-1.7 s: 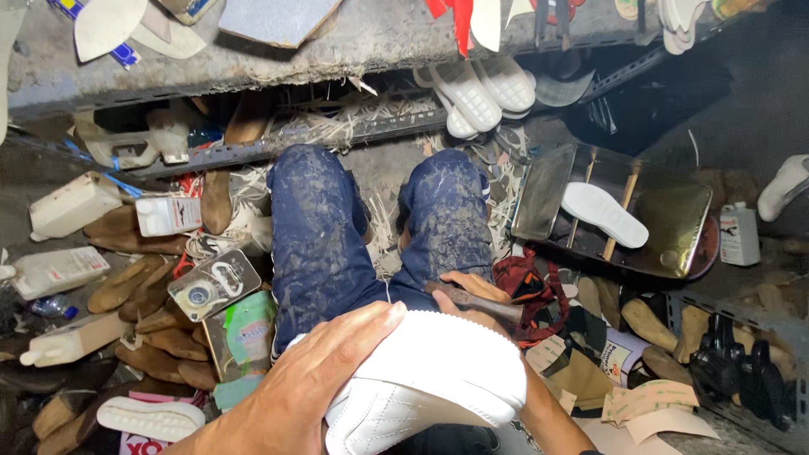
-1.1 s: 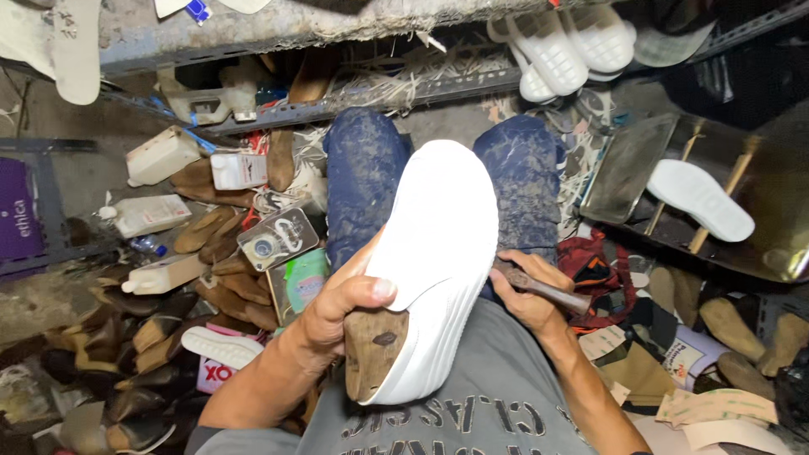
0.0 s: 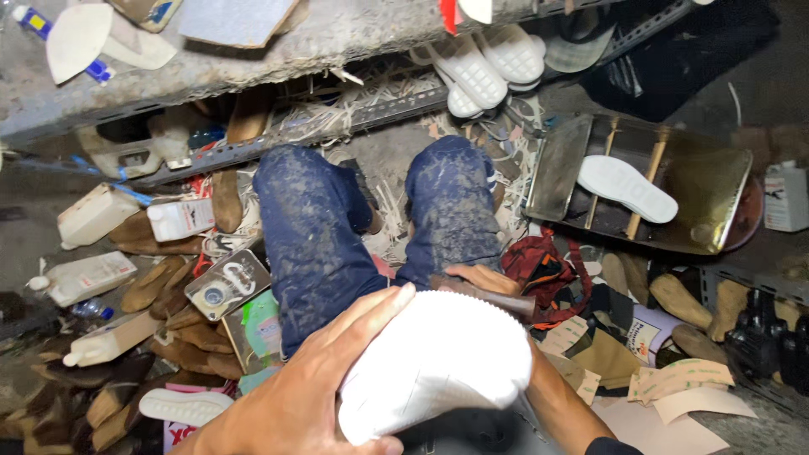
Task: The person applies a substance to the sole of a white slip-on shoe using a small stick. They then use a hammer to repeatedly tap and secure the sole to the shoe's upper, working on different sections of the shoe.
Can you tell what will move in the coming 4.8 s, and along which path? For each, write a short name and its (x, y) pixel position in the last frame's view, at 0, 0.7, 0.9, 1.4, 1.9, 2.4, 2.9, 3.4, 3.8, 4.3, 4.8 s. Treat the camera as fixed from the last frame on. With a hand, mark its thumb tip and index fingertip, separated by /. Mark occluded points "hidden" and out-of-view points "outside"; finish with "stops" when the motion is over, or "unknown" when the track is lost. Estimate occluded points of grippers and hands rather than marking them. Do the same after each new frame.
white slip-on shoe on wooden last: (432, 364) (393, 242) (383, 223) (375, 228) (378, 232) (377, 230) (371, 222) (374, 225) stops
cobbler's hammer: (487, 296) (569, 301) (549, 299) (532, 289) (535, 285) (540, 259) (555, 259) (527, 289) (525, 278) (511, 242) (523, 272)
left hand: (401, 453)/(404, 298) (444, 291)/(442, 210) (436, 276)/(441, 184) (455, 252)/(428, 199) (456, 251)/(434, 201) (444, 255)/(438, 206) (426, 240)/(441, 217) (425, 246)/(438, 219) stops
right hand: (460, 295)/(450, 280) (532, 285)/(537, 261) (506, 286)/(513, 261) (480, 279)/(488, 253) (483, 274)/(489, 249) (482, 265)/(480, 249) (503, 267)/(497, 245) (476, 286)/(478, 262) (476, 278)/(475, 260) (461, 269)/(455, 259) (476, 276)/(472, 255)

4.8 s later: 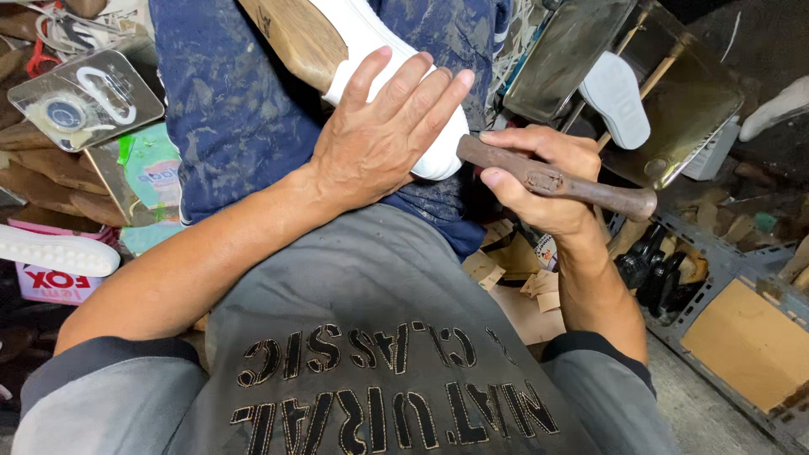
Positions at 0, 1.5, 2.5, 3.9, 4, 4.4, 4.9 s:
white slip-on shoe on wooden last: (360, 66) (382, 47) (368, 34) (417, 286) (416, 285) (413, 271) (428, 222)
cobbler's hammer: (554, 181) (540, 139) (529, 49) hidden hidden hidden hidden
left hand: (428, 117)/(465, 80) (388, 54)/(334, 10) (372, 62)/(333, 1) (316, 356)/(361, 244) (317, 351)/(363, 243) (336, 366)/(407, 205) (332, 303)/(388, 161)
right hand: (489, 172)/(490, 142) (517, 158)/(527, 135) (500, 98)/(497, 135) (473, 271)/(487, 152) (468, 262)/(486, 148) (473, 239)/(478, 106) (411, 366)/(469, 180)

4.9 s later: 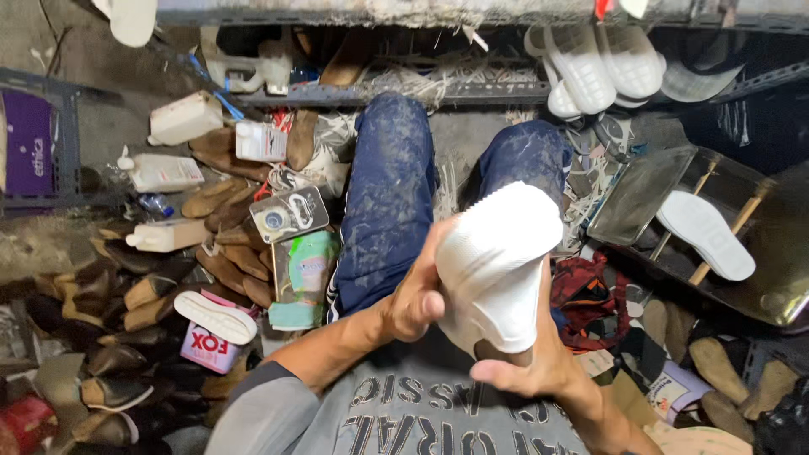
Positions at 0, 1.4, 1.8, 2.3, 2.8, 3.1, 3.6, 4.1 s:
white slip-on shoe on wooden last: (496, 272) (348, 185) (339, 187) (359, 192) (408, 262) (448, 231) (477, 191) (482, 187)
cobbler's hammer: hidden (514, 273) (514, 273) (514, 273) (514, 273) (514, 273) (569, 299) (595, 199)
left hand: (433, 303)/(472, 236) (295, 169)/(361, 151) (288, 174)/(343, 151) (298, 176)/(324, 153) (354, 209)/(389, 212) (425, 205)/(459, 214) (479, 229)/(489, 149) (489, 216)/(468, 176)
right hand: (481, 382)/(526, 256) (512, 251)/(517, 220) (499, 250)/(502, 220) (430, 288)/(444, 227) (497, 239)/(506, 203) (523, 293)/(550, 291) (548, 312)/(559, 305) (557, 200)/(556, 181)

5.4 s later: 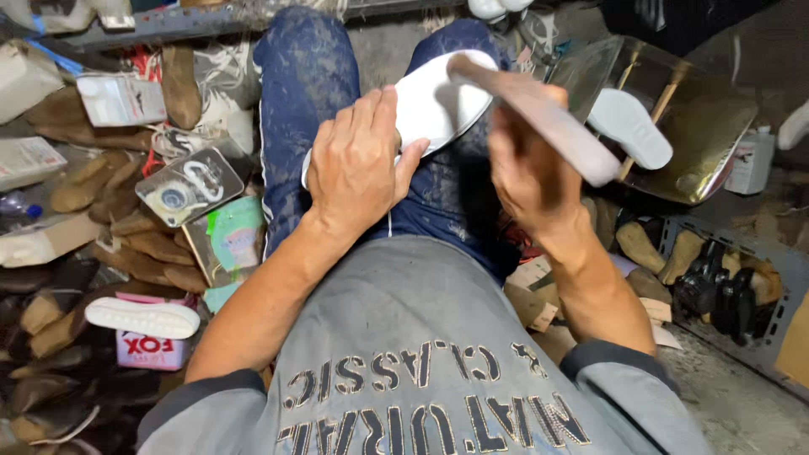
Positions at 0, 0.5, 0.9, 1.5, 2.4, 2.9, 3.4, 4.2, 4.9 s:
white slip-on shoe on wooden last: (411, 116) (404, 139) (408, 150) (406, 145) (414, 137) (413, 144) (410, 139) (414, 96) (411, 90)
cobbler's hammer: (533, 111) (566, 112) (513, 72) (538, 65) (644, 36) (573, 49) (537, 138) (611, 68) (577, 110)
left hand: (424, 146)/(390, 98) (397, 173)/(360, 113) (418, 200)/(370, 138) (413, 205)/(367, 141) (429, 197)/(378, 136) (425, 200)/(377, 138) (417, 191)/(371, 134) (405, 132)/(373, 107) (399, 118)/(373, 99)
right hand: (499, 118)/(504, 91) (534, 122)/(520, 163) (500, 90)/(507, 85) (550, 61)/(524, 103) (587, 62)/(542, 106) (507, 80)/(495, 114) (498, 147)/(490, 197) (551, 84)/(514, 145) (529, 128)/(493, 143)

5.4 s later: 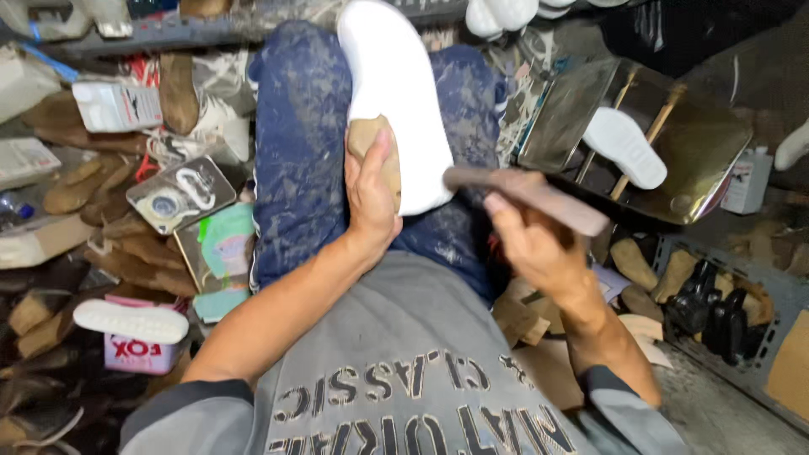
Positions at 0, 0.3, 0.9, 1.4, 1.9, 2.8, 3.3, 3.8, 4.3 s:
white slip-on shoe on wooden last: (397, 111) (401, 111) (402, 185) (392, 243) (401, 243) (399, 113) stops
cobbler's hammer: (526, 195) (465, 208) (584, 205) (497, 349) (534, 281) (575, 178) (504, 150) (559, 149) (538, 165)
left hand: (382, 135)/(364, 118) (379, 134)/(380, 110) (378, 201)/(397, 157) (379, 263)/(381, 209) (383, 255)/(385, 212) (388, 141)/(372, 116) (379, 138)/(369, 114) (403, 141)/(356, 116) (403, 145)/(351, 117)
right hand: (495, 207)/(489, 182) (459, 206)/(443, 193) (543, 218)/(542, 221) (455, 345)/(463, 349) (479, 302)/(469, 281) (534, 191)/(522, 189) (500, 146)/(484, 167) (514, 163)/(493, 143) (483, 182)/(480, 159)

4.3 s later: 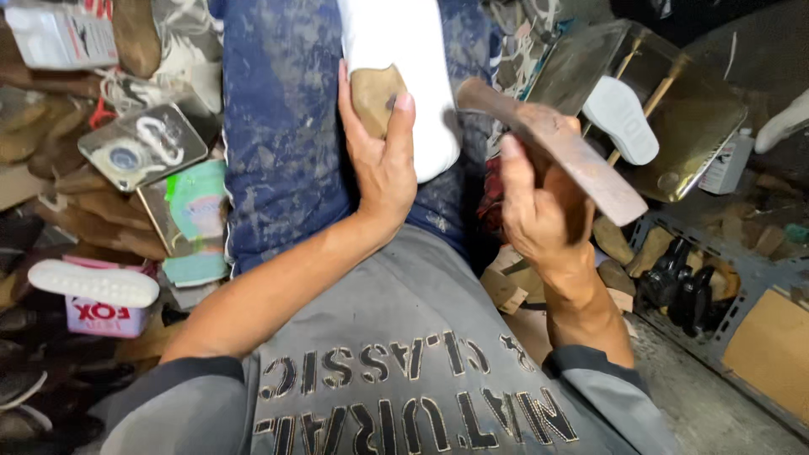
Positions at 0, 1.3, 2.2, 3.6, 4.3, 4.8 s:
cobbler's hammer: (551, 139) (548, 80) (508, 150) (491, 160) (568, 136) (552, 187)
left hand: (402, 111)/(343, 78) (369, 109)/(342, 85) (366, 98)/(360, 72) (363, 103)/(363, 78) (382, 102)/(370, 75) (382, 83)/(377, 68)
right hand: (489, 156)/(488, 129) (491, 104)/(496, 86) (488, 153)/(475, 126) (463, 173)/(448, 152) (514, 147)/(487, 123) (521, 187)/(504, 174)

